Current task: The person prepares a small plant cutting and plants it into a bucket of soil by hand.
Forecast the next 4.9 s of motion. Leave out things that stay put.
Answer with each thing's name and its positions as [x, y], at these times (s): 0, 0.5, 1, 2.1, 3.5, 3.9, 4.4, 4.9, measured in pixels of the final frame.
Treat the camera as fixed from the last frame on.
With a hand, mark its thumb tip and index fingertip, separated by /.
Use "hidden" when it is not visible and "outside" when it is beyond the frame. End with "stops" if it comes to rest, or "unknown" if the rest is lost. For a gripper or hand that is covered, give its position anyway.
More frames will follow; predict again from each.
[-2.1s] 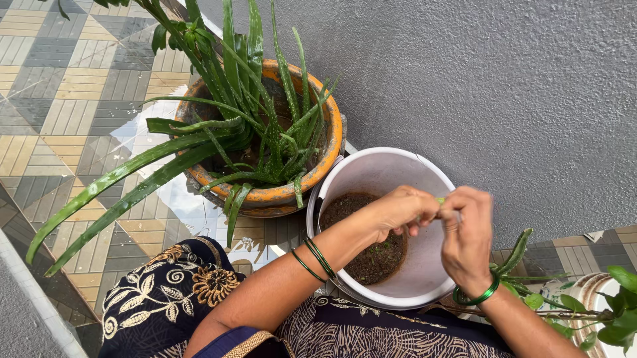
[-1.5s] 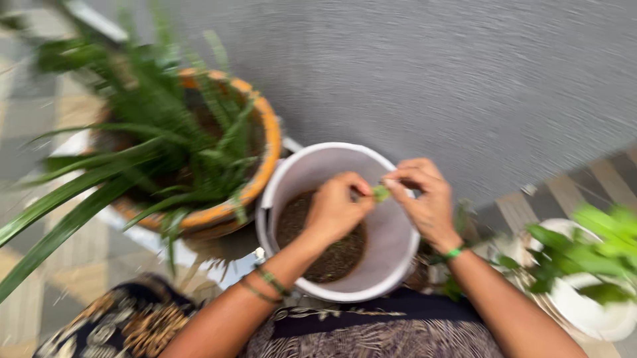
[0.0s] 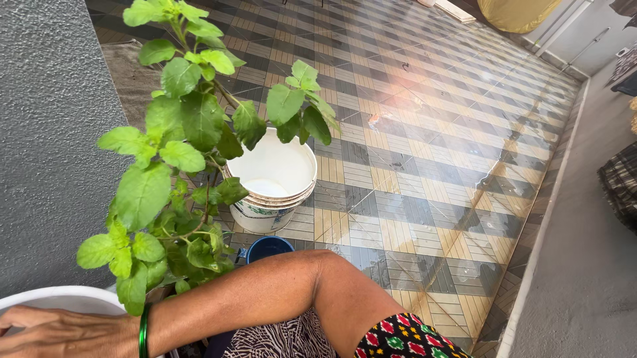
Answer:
right hand: outside outside outside outside [141, 253]/[151, 251] [149, 261]/[155, 258] [148, 272]/[150, 271] [154, 267]/[142, 271]

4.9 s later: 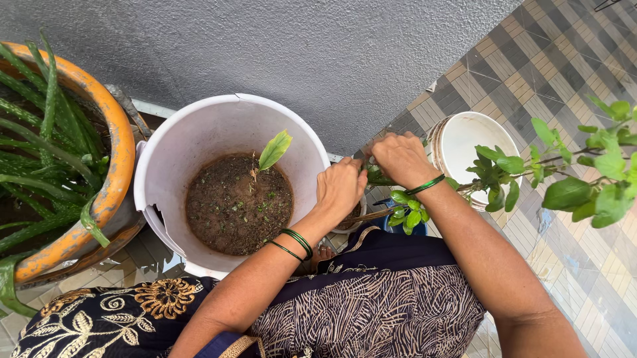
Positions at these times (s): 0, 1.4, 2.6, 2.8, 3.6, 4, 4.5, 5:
left hand: [365, 173]/[358, 168] [355, 174]/[348, 172] [356, 171]/[355, 170] [357, 171]/[356, 169] [352, 167]/[352, 168] [351, 162]/[352, 163] [355, 170]/[353, 168] [356, 175]/[348, 167]
right hand: [382, 158]/[372, 154] [367, 163]/[369, 165] [376, 161]/[370, 161] [375, 161]/[370, 162] [374, 160]/[365, 159] [379, 163]/[368, 158] [376, 164]/[365, 161] [368, 166]/[369, 166]

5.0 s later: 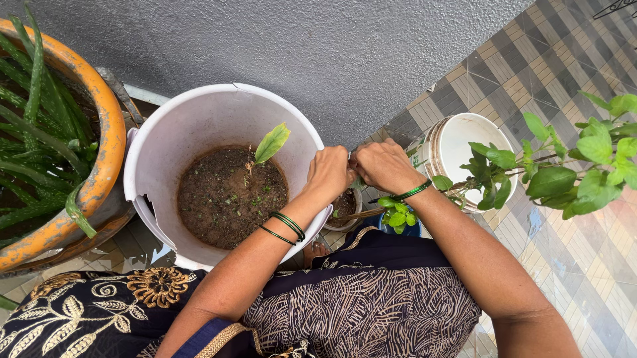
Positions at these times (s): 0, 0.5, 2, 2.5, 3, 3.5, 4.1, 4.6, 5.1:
left hand: [352, 174]/[343, 166] [350, 171]/[344, 165] [348, 166]/[340, 166] [350, 166]/[340, 169] [350, 152]/[349, 160] [298, 127]/[304, 129] [239, 127]/[249, 125] [234, 134]/[246, 134] [242, 130]/[249, 143]
right hand: [364, 165]/[365, 166] [363, 163]/[365, 164] [361, 161]/[356, 160] [363, 159]/[358, 159] [356, 155]/[349, 146] [318, 143]/[310, 125] [279, 145]/[257, 127] [283, 149]/[250, 111] [292, 147]/[245, 111]

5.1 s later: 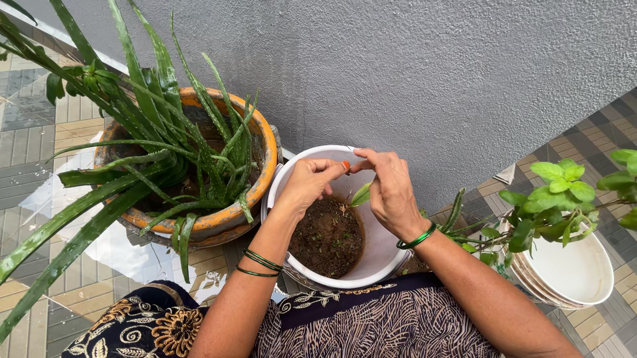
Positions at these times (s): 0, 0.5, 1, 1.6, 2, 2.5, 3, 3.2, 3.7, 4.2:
small dark plant cutting: [347, 171] [345, 167] [354, 170] [355, 175] [365, 175] [357, 177] [362, 179] [364, 180] [370, 181] [362, 191]
left hand: [345, 166]/[346, 177] [337, 163]/[343, 171] [337, 154]/[349, 172] [334, 149]/[353, 167] [318, 139]/[337, 155] [321, 137]/[336, 152] [321, 144]/[337, 152] [326, 145]/[338, 153] [315, 144]/[326, 149] [314, 143]/[321, 143]
right hand: [381, 179]/[358, 149] [360, 175]/[357, 160] [359, 177]/[359, 165] [361, 178]/[360, 173] [370, 181]/[357, 173] [360, 183]/[364, 178] [369, 179]/[360, 173] [368, 181]/[361, 173] [372, 184]/[366, 174] [364, 192]/[359, 183]

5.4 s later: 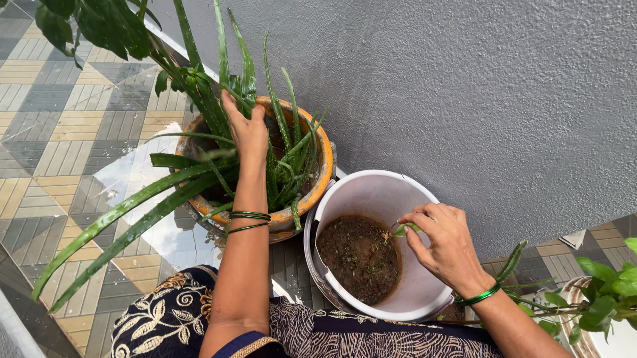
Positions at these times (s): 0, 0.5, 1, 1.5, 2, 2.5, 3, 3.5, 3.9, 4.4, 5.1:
small green aloe tip: hidden hidden [348, 183] [362, 197] [365, 201] [366, 197] [368, 196] [382, 187] [387, 190] [423, 198] hidden
left hand: [258, 107]/[223, 90] [292, 119]/[300, 112] [344, 185]/[350, 177] [357, 201]/[359, 195] [361, 202]/[362, 196] [363, 200]/[362, 193] [363, 200]/[363, 193] [355, 192]/[357, 185] [345, 176]/[347, 168] [255, 115]/[258, 106] [245, 68]/[234, 66]
right hand: [407, 232]/[403, 223] [399, 229]/[395, 220] [395, 211]/[393, 199] [378, 214]/[374, 197] [370, 206]/[371, 197] [370, 199]/[375, 194] [373, 197]/[374, 194] [386, 189]/[383, 190] [391, 191]/[389, 191] [430, 195]/[426, 196] [418, 217]/[421, 215]

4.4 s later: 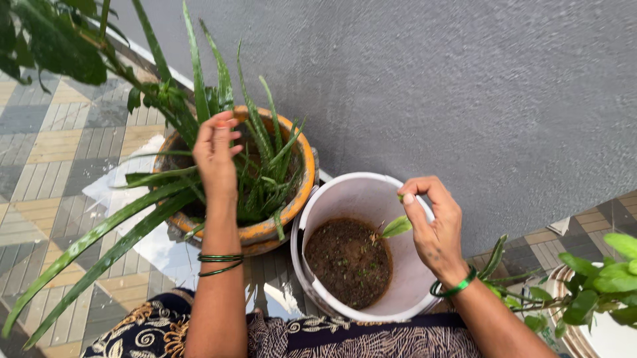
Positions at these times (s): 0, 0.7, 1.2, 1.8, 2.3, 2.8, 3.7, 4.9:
long aloe vera leaf: [223, 76] [223, 76] [224, 67] [218, 33] [215, 55] [213, 55] [203, 49] [184, 50]
left hand: [230, 124]/[233, 114] [222, 74]/[212, 73] [228, 86]/[208, 76] [222, 32]/[224, 39] [207, 29]/[216, 24] [201, 28]/[210, 31] [186, 31]/[188, 28] [152, 20]/[149, 20]
right hand: [408, 194]/[404, 195] [400, 215]/[403, 213] [402, 220]/[401, 219] [399, 215]/[398, 214] [388, 221]/[391, 219] [384, 224]/[385, 221] [385, 220]/[386, 222] [390, 214]/[388, 216]

